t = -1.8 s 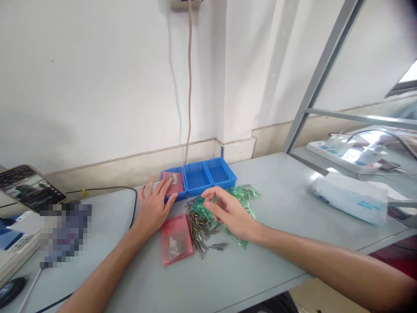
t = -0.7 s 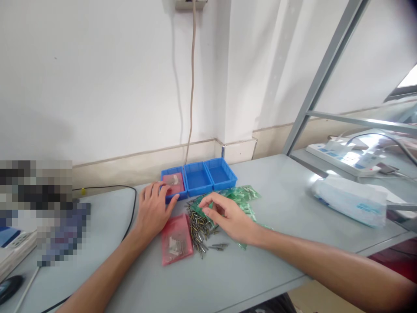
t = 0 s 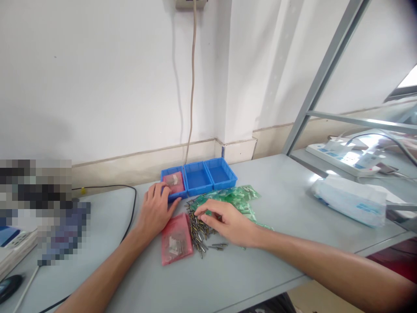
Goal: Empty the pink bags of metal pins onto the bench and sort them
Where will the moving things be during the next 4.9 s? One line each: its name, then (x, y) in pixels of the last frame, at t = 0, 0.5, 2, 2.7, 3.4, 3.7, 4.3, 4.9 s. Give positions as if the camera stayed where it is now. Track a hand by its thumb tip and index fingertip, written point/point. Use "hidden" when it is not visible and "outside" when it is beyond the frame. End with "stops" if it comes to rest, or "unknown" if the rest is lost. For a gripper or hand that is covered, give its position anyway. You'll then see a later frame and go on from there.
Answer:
pink plastic bag of metal pins: (177, 240) (177, 240) (174, 242) (174, 242) (175, 244) (173, 247) (174, 246) (177, 231)
right hand: (202, 217)/(195, 217) (200, 250)/(189, 243) (200, 255)/(184, 245) (201, 276)/(188, 249) (200, 286)/(188, 254) (202, 290)/(188, 264) (202, 291)/(185, 261) (200, 275)/(186, 246)

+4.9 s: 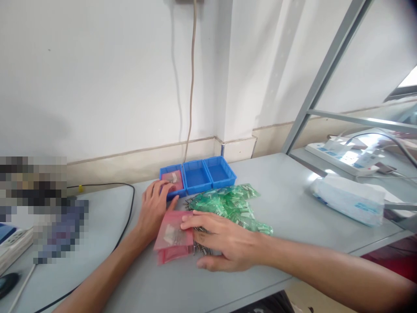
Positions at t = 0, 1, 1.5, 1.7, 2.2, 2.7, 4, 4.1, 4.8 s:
pink plastic bag of metal pins: (175, 230) (202, 206) (197, 199) (194, 194) (193, 198) (194, 204) (194, 205) (195, 208) (196, 208)
left hand: (176, 195)/(173, 186) (186, 216)/(193, 212) (180, 211)/(189, 205) (179, 211)/(191, 205) (178, 209)/(193, 208) (177, 208)/(189, 204) (179, 210)/(190, 203) (179, 211)/(191, 206) (178, 210)/(192, 207)
right hand: (198, 274)/(184, 244) (212, 194)/(202, 198) (216, 191)/(204, 198) (214, 193)/(207, 202) (209, 198)/(204, 200) (207, 200)/(205, 203) (206, 202)/(208, 207) (205, 203)/(210, 209) (205, 202)/(212, 208)

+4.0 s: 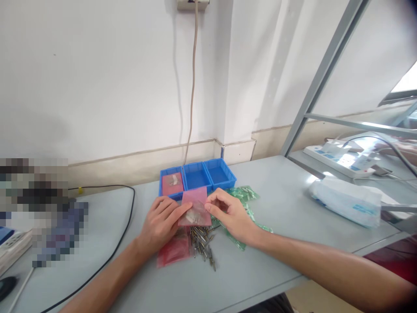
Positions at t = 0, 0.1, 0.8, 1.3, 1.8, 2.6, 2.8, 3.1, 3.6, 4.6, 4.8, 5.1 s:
pink plastic bag of metal pins: (195, 207) (196, 210) (197, 210) (197, 212) (194, 208) (199, 210) (203, 205) (204, 207) (203, 208) (197, 202) (197, 204) (197, 206)
left hand: (180, 212)/(191, 205) (180, 213)/(193, 208) (179, 211)/(193, 208) (182, 214)/(191, 209) (183, 209)/(189, 204) (189, 214)/(190, 213) (191, 221)/(194, 215) (193, 224)/(197, 215) (190, 227)/(200, 215) (185, 215)/(197, 208) (185, 214)/(195, 206) (185, 213)/(194, 205)
right hand: (207, 204)/(209, 209) (206, 204)/(211, 211) (206, 204)/(213, 210) (208, 202)/(209, 199) (213, 202)/(202, 208) (207, 204)/(211, 212) (210, 199)/(214, 207) (210, 198)/(214, 202) (210, 198)/(209, 196) (210, 198)/(213, 209) (210, 199)/(214, 210) (209, 199)/(210, 209)

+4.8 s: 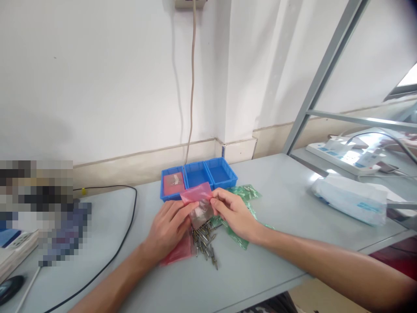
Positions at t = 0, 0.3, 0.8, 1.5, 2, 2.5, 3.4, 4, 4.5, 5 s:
pink plastic bag of metal pins: (198, 203) (198, 206) (197, 204) (196, 209) (200, 211) (201, 206) (206, 207) (195, 211) (198, 215) (198, 198)
left hand: (187, 213)/(196, 205) (186, 213)/(195, 205) (185, 209)/(192, 205) (190, 206)/(187, 217) (193, 208)/(197, 213) (192, 213)/(198, 218) (195, 217)/(200, 210) (185, 204)/(181, 198) (184, 207)/(191, 199) (189, 206)/(189, 211)
right hand: (211, 198)/(215, 209) (210, 199)/(211, 208) (211, 198)/(211, 209) (211, 202)/(199, 204) (211, 215)/(197, 206) (211, 205)/(208, 206) (207, 201)/(207, 193) (207, 203)/(208, 203) (209, 205)/(205, 204) (209, 200)/(213, 209)

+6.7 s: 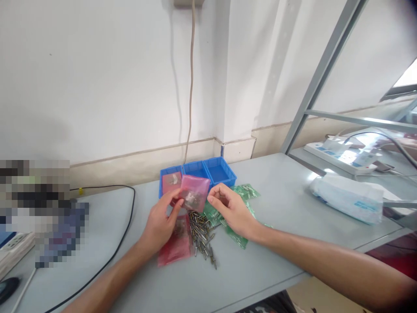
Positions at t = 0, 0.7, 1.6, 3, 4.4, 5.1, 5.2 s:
pink plastic bag of metal pins: (194, 193) (171, 182) stops
pink plastic bag of metal pins: (176, 241) (176, 241) (176, 241) (176, 242) (195, 207) (199, 203) (200, 200)
left hand: (181, 200)/(183, 191) (163, 190)/(168, 185) (181, 201)/(181, 186) (179, 200)/(179, 186) (184, 209)/(190, 195) (188, 205)/(184, 190) (184, 203)/(176, 182)
right hand: (209, 196)/(212, 201) (207, 202)/(209, 209) (199, 258)/(195, 248) (198, 257)/(192, 249) (205, 201)/(202, 201) (205, 200)/(209, 205) (205, 200)/(211, 201)

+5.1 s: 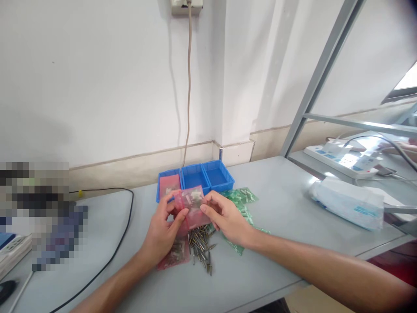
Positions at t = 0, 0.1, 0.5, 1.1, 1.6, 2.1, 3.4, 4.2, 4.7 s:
left hand: (185, 209)/(181, 193) (181, 207)/(173, 186) (179, 212)/(187, 198) (181, 211)/(187, 207) (183, 211)/(184, 213) (179, 215)/(189, 200) (186, 214)/(186, 217) (188, 223)/(198, 213) (174, 216)/(189, 203)
right hand: (201, 204)/(206, 209) (201, 204)/(207, 205) (202, 203)/(201, 200) (207, 200)/(200, 205) (205, 204)/(208, 213) (206, 200)/(210, 198) (202, 204)/(205, 208) (207, 196)/(209, 197) (206, 200)/(203, 204)

